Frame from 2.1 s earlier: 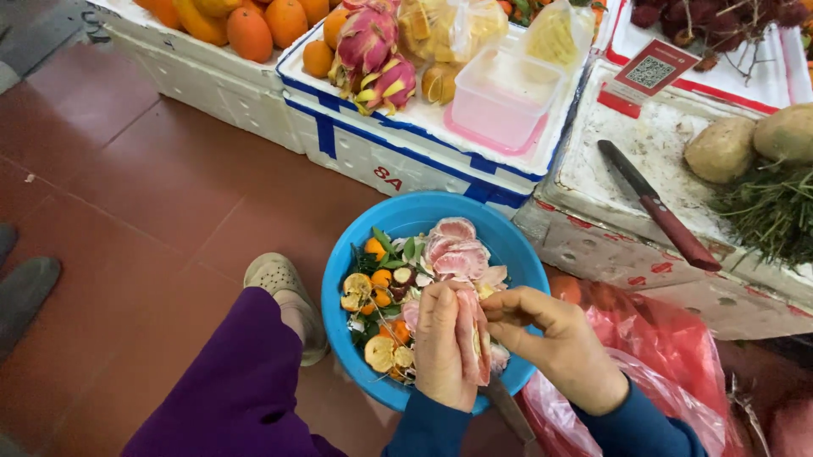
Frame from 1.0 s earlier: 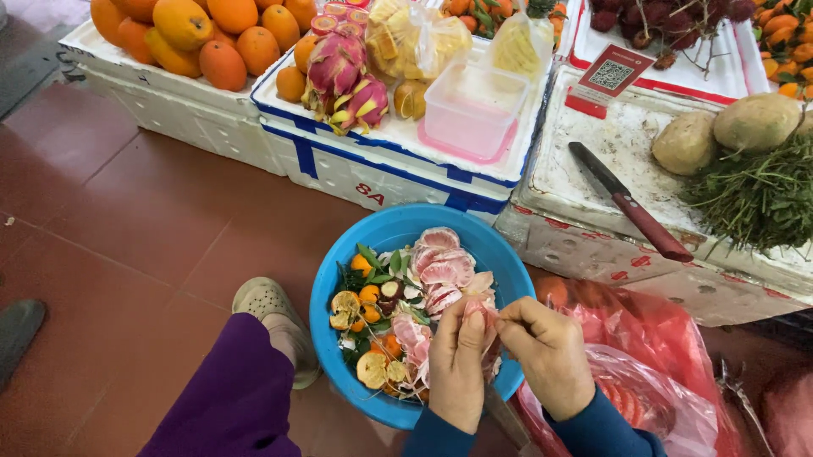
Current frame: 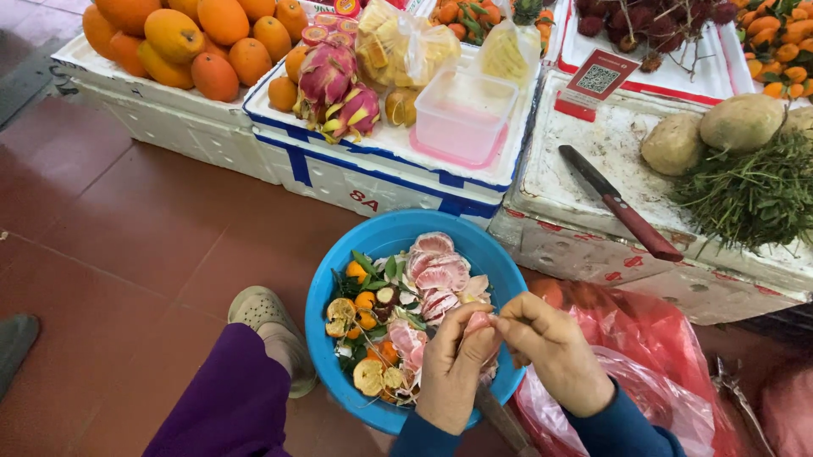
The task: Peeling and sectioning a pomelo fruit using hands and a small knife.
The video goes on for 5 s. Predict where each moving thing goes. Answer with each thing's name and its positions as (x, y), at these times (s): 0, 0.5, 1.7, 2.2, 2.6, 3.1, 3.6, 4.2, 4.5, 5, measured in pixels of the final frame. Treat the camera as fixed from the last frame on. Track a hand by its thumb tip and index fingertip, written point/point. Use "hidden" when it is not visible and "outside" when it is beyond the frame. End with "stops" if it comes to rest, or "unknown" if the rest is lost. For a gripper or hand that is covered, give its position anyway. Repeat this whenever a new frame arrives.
peeled pink pomelo segment: (480, 335) (442, 322) (428, 324) (456, 340) (430, 347) (471, 321) (474, 326) (481, 326) (487, 331) (478, 333)
thin pale pink pomelo membrane: hidden (462, 339) (475, 319) (517, 285) hidden hidden hidden hidden hidden hidden
left hand: (486, 330)/(489, 311) (418, 314)/(429, 288) (429, 313)/(424, 289) (456, 317)/(463, 292) (416, 317)/(421, 296) (447, 317)/(445, 292) (447, 322)/(459, 294) (457, 323)/(466, 296) (463, 325)/(476, 296) (485, 337)/(476, 296)
right hand: (501, 324)/(502, 333) (497, 339)/(487, 356) (475, 346)/(469, 341) (534, 281)/(533, 281) (457, 380)/(457, 325) (498, 315)/(499, 272) (502, 314)/(494, 301) (509, 315)/(499, 303) (516, 312)/(505, 293) (507, 331)/(500, 324)

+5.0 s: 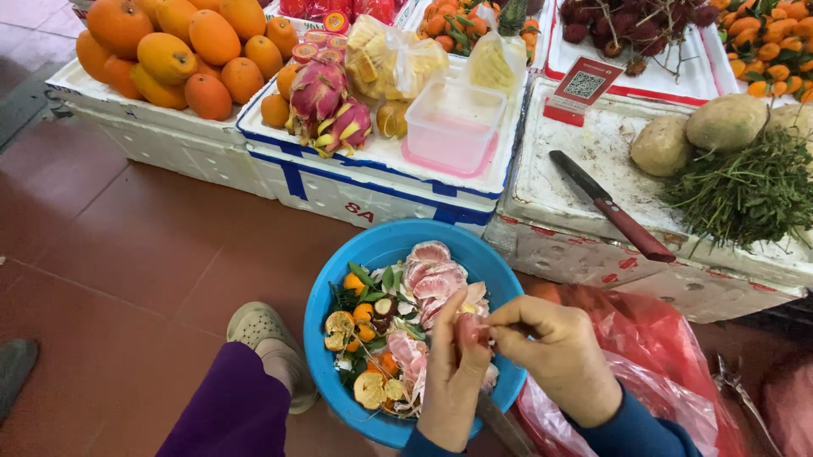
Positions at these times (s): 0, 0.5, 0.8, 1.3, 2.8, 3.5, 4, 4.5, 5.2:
peeled pink pomelo segment: (471, 335) (456, 347) (444, 331) (437, 341) (461, 340) (441, 345) (438, 330) (435, 327) (426, 337)
left hand: (477, 339)/(469, 299) (432, 337)/(449, 310) (411, 328)/(422, 295) (423, 318)/(435, 294) (445, 320)/(448, 303) (420, 316)/(436, 313) (416, 311)/(425, 301) (426, 312)/(426, 301) (386, 315)/(409, 304)
right hand: (499, 332)/(493, 326) (495, 333)/(490, 326) (466, 359)/(465, 358) (487, 338)/(489, 333) (474, 329)/(471, 325) (467, 338)/(464, 330) (447, 338)/(443, 335) (446, 336)/(447, 334) (444, 348)/(439, 352)

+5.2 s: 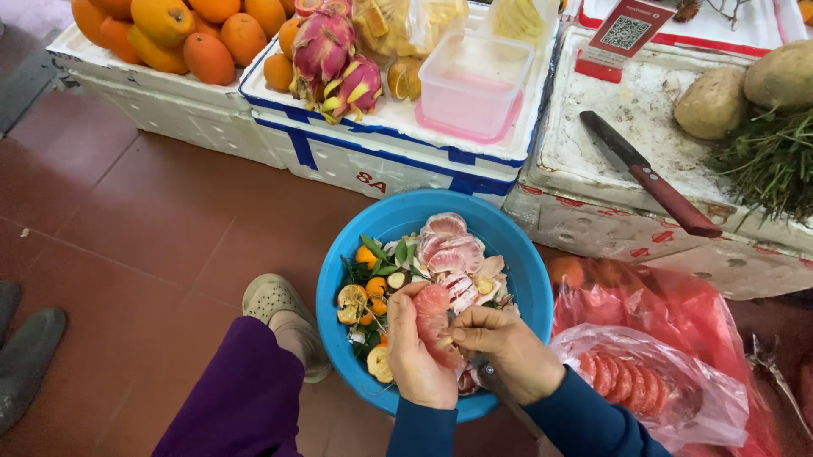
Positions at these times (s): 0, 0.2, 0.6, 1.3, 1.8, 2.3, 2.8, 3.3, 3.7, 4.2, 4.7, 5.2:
peeled pink pomelo segment: (437, 324) (434, 324) (433, 310) (456, 317) (440, 331) (410, 332) (404, 336) (395, 343) (407, 336) (416, 335) (413, 339) (403, 343)
knife with brown wooden handle: (503, 391) (503, 391) (503, 391) (503, 391) (479, 374) (499, 362) (476, 385) (460, 411) (432, 411) (439, 402) (489, 401) (463, 405)
left hand: (394, 301)/(419, 288) (393, 301)/(416, 289) (400, 297)/(415, 279) (396, 304)/(434, 278) (399, 295)/(423, 268) (367, 303)/(406, 283) (348, 314)/(385, 290) (336, 327)/(376, 295) (356, 327)/(394, 296) (367, 324)/(399, 300) (359, 319)/(397, 296) (330, 341)/(377, 295)
right hand: (457, 334)/(452, 338) (456, 331)/(451, 337) (453, 335)/(455, 313) (464, 320)/(457, 313) (470, 373)/(477, 325) (490, 354)/(484, 329) (510, 420)/(482, 351) (484, 447)/(476, 373) (461, 443)/(451, 365) (473, 444)/(461, 366) (528, 448)/(515, 364) (489, 451)/(480, 362)

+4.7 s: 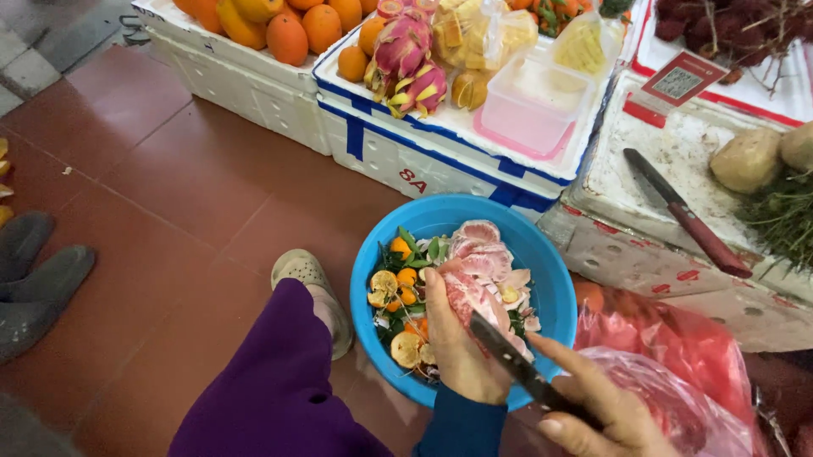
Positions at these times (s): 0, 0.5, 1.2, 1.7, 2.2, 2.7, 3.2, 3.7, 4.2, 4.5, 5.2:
peeled pink pomelo segment: (470, 305) (468, 302) (484, 303) (495, 318) (486, 307) (481, 301) (494, 310) (485, 320) (495, 303) (485, 303) (526, 338)
knife with brown wooden handle: (527, 374) (508, 370) (501, 354) (665, 294) (506, 369) (501, 354) (505, 357) (511, 365) (517, 372) (511, 378) (538, 361)
left hand: (423, 280)/(459, 266) (409, 286)/(444, 260) (437, 296)/(458, 274) (452, 278)/(485, 262) (422, 291)/(462, 265) (412, 424)/(448, 379) (444, 310)/(460, 280) (435, 283)/(474, 266) (441, 280)/(481, 258) (435, 299)/(457, 267) (484, 318)/(496, 287)
right hand: (556, 423)/(548, 351) (525, 417)/(521, 340) (518, 403)/(520, 332) (672, 311)/(624, 271) (525, 416)/(525, 344) (517, 402)/(518, 328) (524, 405)/(529, 333) (605, 399)/(559, 339) (539, 424)/(542, 341) (525, 428)/(529, 347) (579, 420)/(557, 347)

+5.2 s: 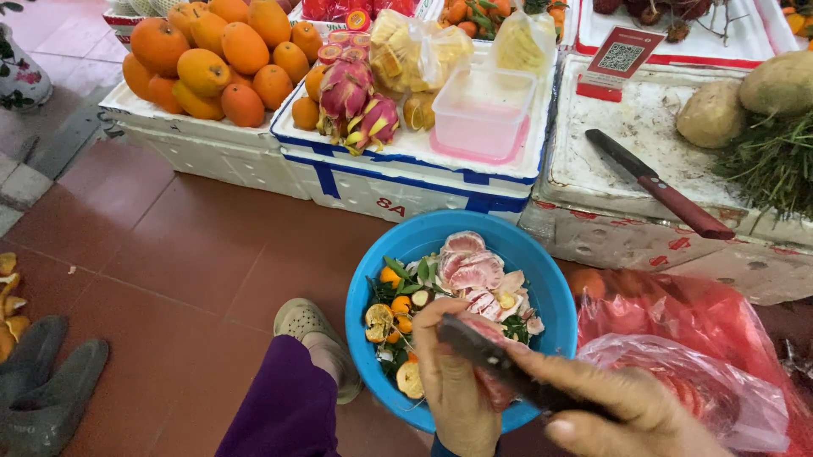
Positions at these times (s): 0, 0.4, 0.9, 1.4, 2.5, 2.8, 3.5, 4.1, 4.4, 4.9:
peeled pink pomelo segment: (490, 355) (497, 357) (508, 359) (517, 371) (514, 385) (507, 372) (512, 374) (490, 362) (461, 338) (445, 339)
knife with brown wooden handle: (514, 373) (523, 390) (527, 395) (539, 397) (660, 280) (574, 320) (526, 346) (512, 353) (509, 332) (513, 385)
left hand: (442, 346)/(458, 308) (458, 348)/(469, 300) (468, 355)/(483, 328) (485, 361)/(497, 330) (500, 365)/(521, 342) (489, 349)/(510, 317) (498, 345)/(506, 324) (454, 320)/(476, 315) (419, 307)/(447, 301) (421, 308)/(449, 299)
right hand: (560, 429)/(528, 356) (577, 448)/(541, 352) (557, 452)/(521, 352) (576, 448)/(532, 367) (659, 310)/(616, 280) (605, 320)/(547, 287) (562, 381)/(535, 322) (559, 395)/(531, 330) (509, 343)/(502, 324) (505, 291)/(511, 277)

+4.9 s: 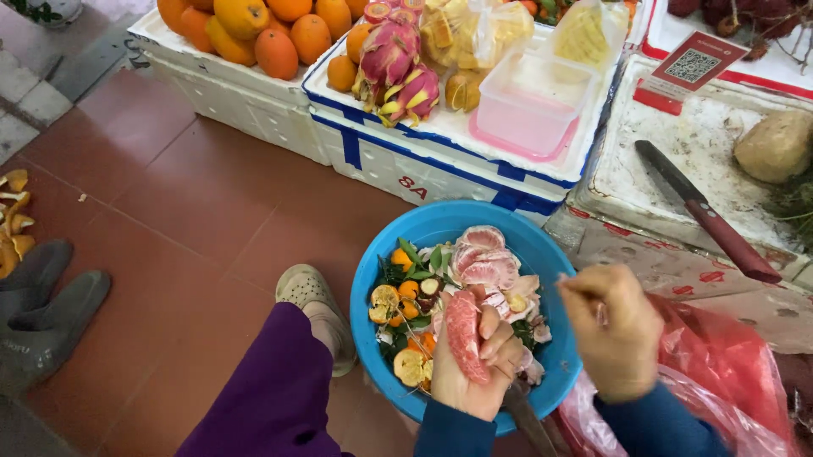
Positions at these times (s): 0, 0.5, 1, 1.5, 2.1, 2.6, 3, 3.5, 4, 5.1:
peeled pink pomelo segment: (466, 335) (510, 326) (704, 424) (675, 432) (619, 404) hidden hidden hidden hidden hidden
knife with brown wooden handle: (525, 416) (525, 416) (525, 416) (525, 416) (525, 416) (525, 416) (525, 416) (518, 376) (539, 377) (651, 363)
pomelo segment with pale membrane: hidden hidden hidden hidden hidden hidden (497, 295) (492, 285) (486, 293) (540, 286)
left hand: (444, 299)/(476, 294) (483, 305)/(496, 284) (555, 332)/(545, 306) (647, 448)/(643, 442) (592, 440)/(578, 416) (612, 447)/(600, 432) (493, 266)/(487, 263) (503, 300)/(501, 298) (496, 308)/(494, 285) (525, 276)/(532, 265)
right hand: (534, 296)/(542, 282) (524, 332)/(513, 299) (699, 415)/(702, 400) (673, 427)/(684, 423) (620, 396)/(631, 394) (599, 391)/(612, 378) (568, 355)/(570, 334) (518, 408)/(516, 349) (559, 423)/(543, 383) (634, 380)/(605, 316)

